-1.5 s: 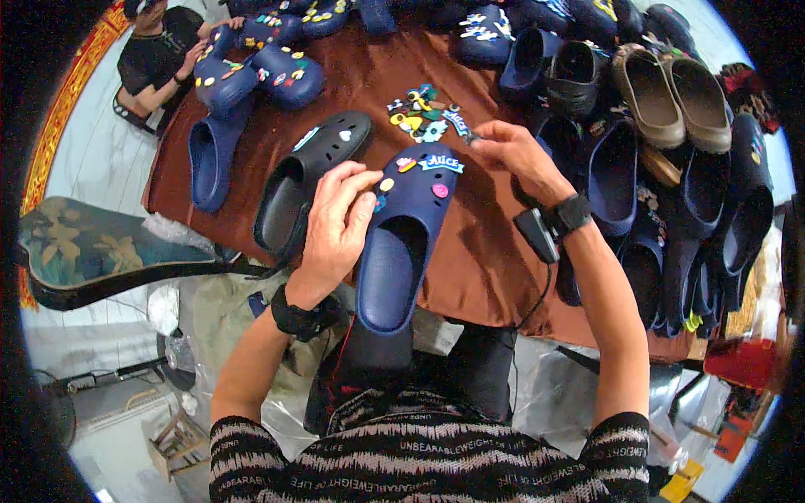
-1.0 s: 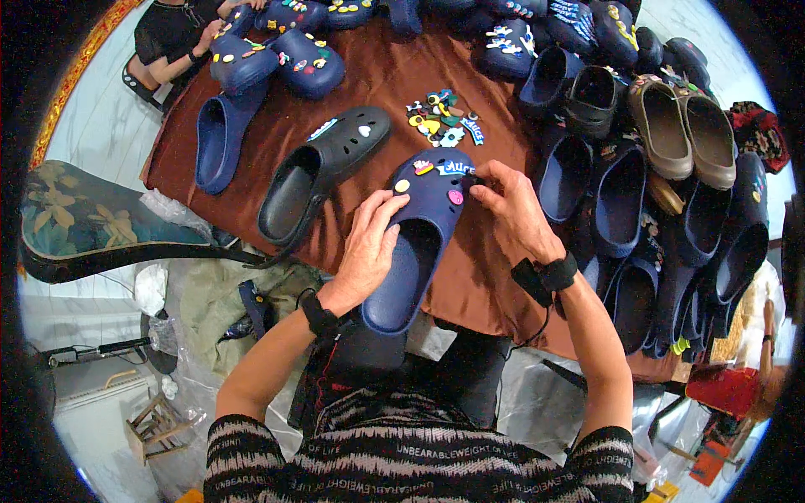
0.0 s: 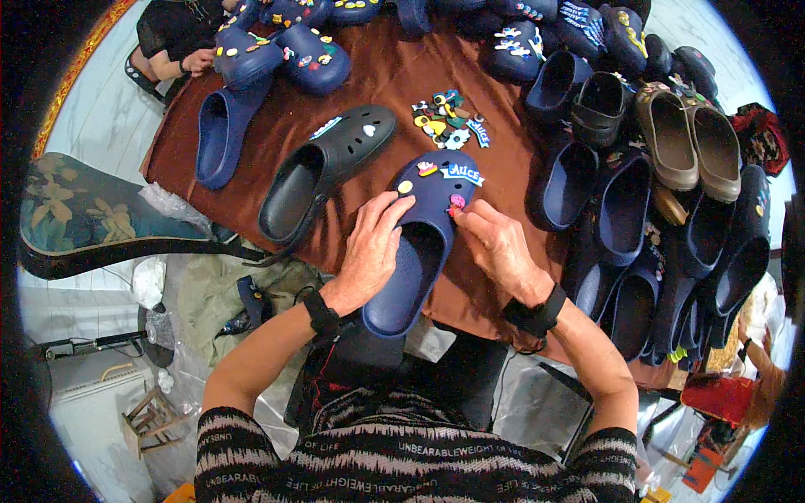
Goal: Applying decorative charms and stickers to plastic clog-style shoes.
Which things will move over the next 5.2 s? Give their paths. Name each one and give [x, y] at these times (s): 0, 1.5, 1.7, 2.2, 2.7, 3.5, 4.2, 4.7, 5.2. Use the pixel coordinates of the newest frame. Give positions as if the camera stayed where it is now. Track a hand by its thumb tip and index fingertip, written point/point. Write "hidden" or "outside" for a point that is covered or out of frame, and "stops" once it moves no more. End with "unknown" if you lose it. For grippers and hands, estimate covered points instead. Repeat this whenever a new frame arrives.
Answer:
right hand: [469, 229]/[459, 216] [464, 228]/[458, 214] [468, 228]/[454, 211] [468, 233]/[458, 207] [462, 209]/[457, 197] [465, 175]/[467, 169] [459, 163]/[471, 157] [461, 163]/[470, 156] [476, 144]/[481, 144]

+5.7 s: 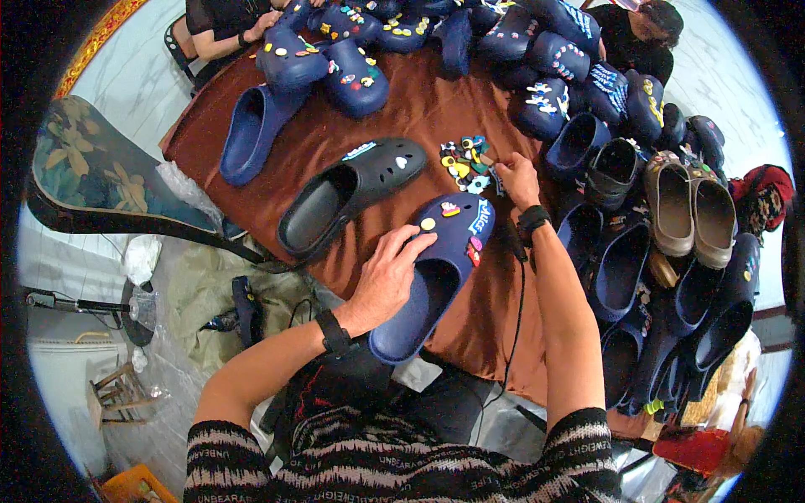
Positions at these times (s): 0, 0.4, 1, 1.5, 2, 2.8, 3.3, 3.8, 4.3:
yellow heart charm: hidden hidden hidden hidden hidden [484, 150] [472, 181] [465, 204] [463, 209]
right hand: [493, 161]/[500, 162] [506, 165]/[499, 167] [468, 199]/[470, 197] [464, 204]/[467, 197] [479, 177]/[482, 173] [489, 150]/[481, 152] [476, 175]/[474, 178] [464, 198]/[462, 196] [463, 203]/[462, 196]

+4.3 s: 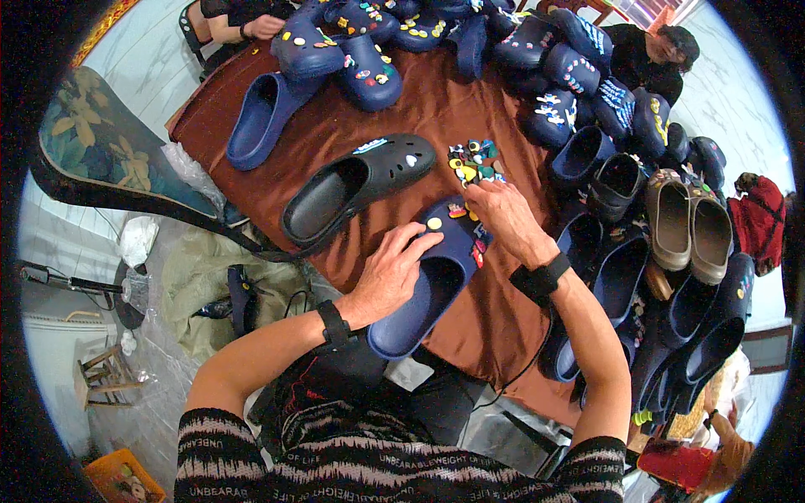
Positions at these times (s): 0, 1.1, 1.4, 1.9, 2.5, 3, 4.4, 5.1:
left hand: [413, 264]/[435, 236] [413, 269]/[437, 241] [412, 264]/[435, 237] [414, 263]/[439, 235] [415, 265]/[442, 238] [417, 262]/[423, 221] [416, 264]/[428, 226] [301, 133]/[291, 111]
right hand: [474, 206]/[473, 199] [465, 217]/[466, 196] [465, 213]/[467, 195] [468, 211]/[472, 194] [476, 211]/[487, 202] [478, 205]/[480, 196] [509, 266]/[511, 233] [523, 460]/[533, 444]

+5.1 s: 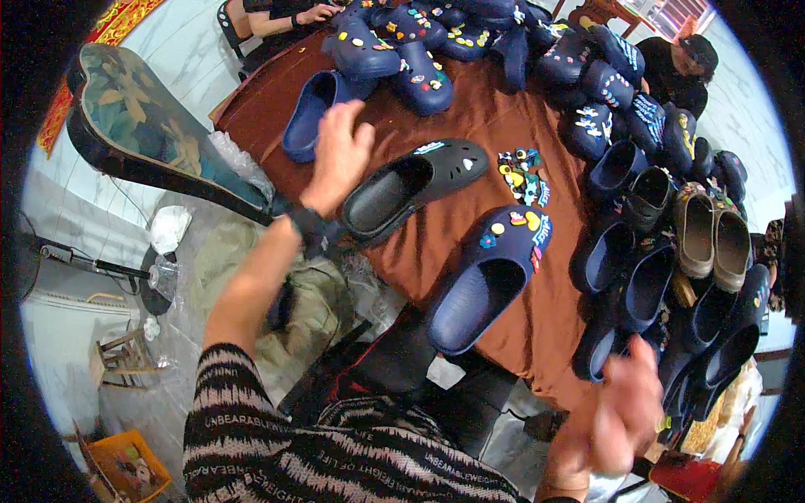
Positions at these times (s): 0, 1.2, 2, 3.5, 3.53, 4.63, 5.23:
black clog with charms: [411, 185] [411, 185] [411, 185] [420, 184] [420, 181] [425, 213] [472, 252]
navy clog with white and blue charms: [318, 108] [292, 100] [298, 91] stops
navy clog with round colorful charms: [362, 53] [362, 53] [391, 108] [327, 109] stops
left hand: [369, 129]/[360, 107] [303, 116]/[295, 108] [354, 83]/[366, 66] [380, 184]/[376, 161] [379, 182]/[375, 160] [365, 227]/[367, 206] [436, 270]/[430, 240]
right hand: [584, 433]/[595, 416] [539, 319]/[546, 318] [538, 321]/[544, 324] [516, 319]/[529, 302] [508, 317]/[525, 295] [470, 188]/[475, 189] [524, 194]/[536, 190]

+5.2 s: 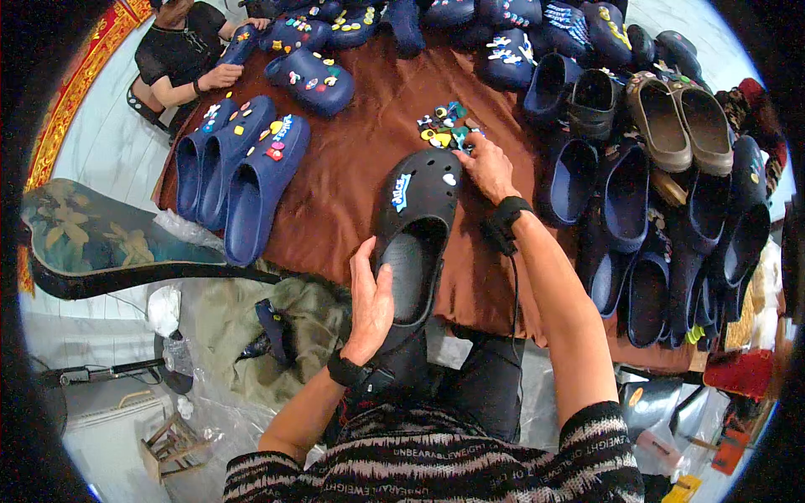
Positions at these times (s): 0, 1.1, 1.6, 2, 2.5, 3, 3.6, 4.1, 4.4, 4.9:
black clog with charms: [414, 235] [431, 240] [430, 240] [428, 239] [431, 235] [428, 238] [434, 245] [434, 245] [434, 245] [428, 242]
white and blue rabbit charm: hidden hidden hidden [475, 131] [483, 154] [478, 158] [493, 150] [474, 149] [468, 150] [463, 154]
left hand: [385, 267]/[371, 239] [408, 210]/[405, 191] [408, 210]/[406, 190] [406, 209]/[405, 191] [402, 211]/[406, 194] [401, 210]/[403, 191] [452, 144]/[445, 140] [475, 149]/[479, 135] [471, 156]/[477, 128] [414, 244]/[405, 205]
right hand: [455, 153]/[467, 145] [461, 151]/[464, 141] [468, 151]/[481, 147] [476, 138]/[477, 135] [489, 147]/[487, 148] [485, 169]/[490, 162] [499, 153]/[497, 152] [478, 165]/[473, 153] [478, 158]/[472, 153] [472, 159]/[477, 160]

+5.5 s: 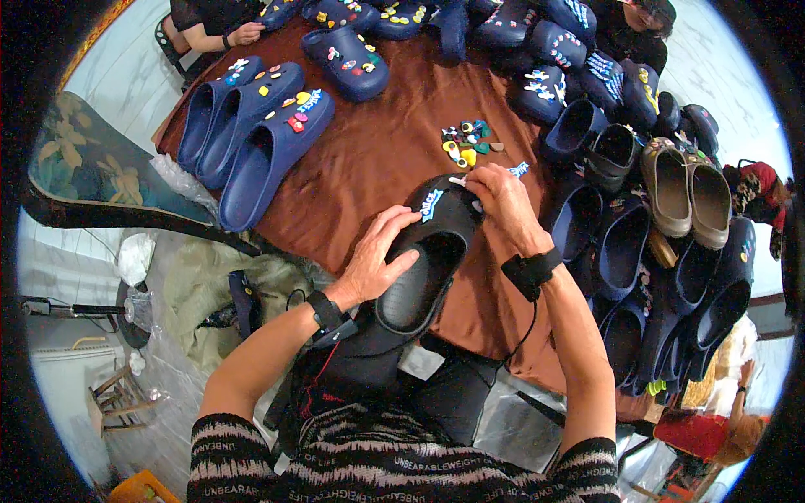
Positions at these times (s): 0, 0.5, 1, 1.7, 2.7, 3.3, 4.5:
small red charm: hidden hidden hidden [499, 178] [487, 207] [472, 215] [458, 216]
right hand: [473, 187]/[473, 184] [469, 189]/[465, 188] [471, 191]/[466, 180] [518, 187]/[509, 180] [496, 204]/[491, 206] [477, 213]/[478, 219] [457, 219]/[474, 226]

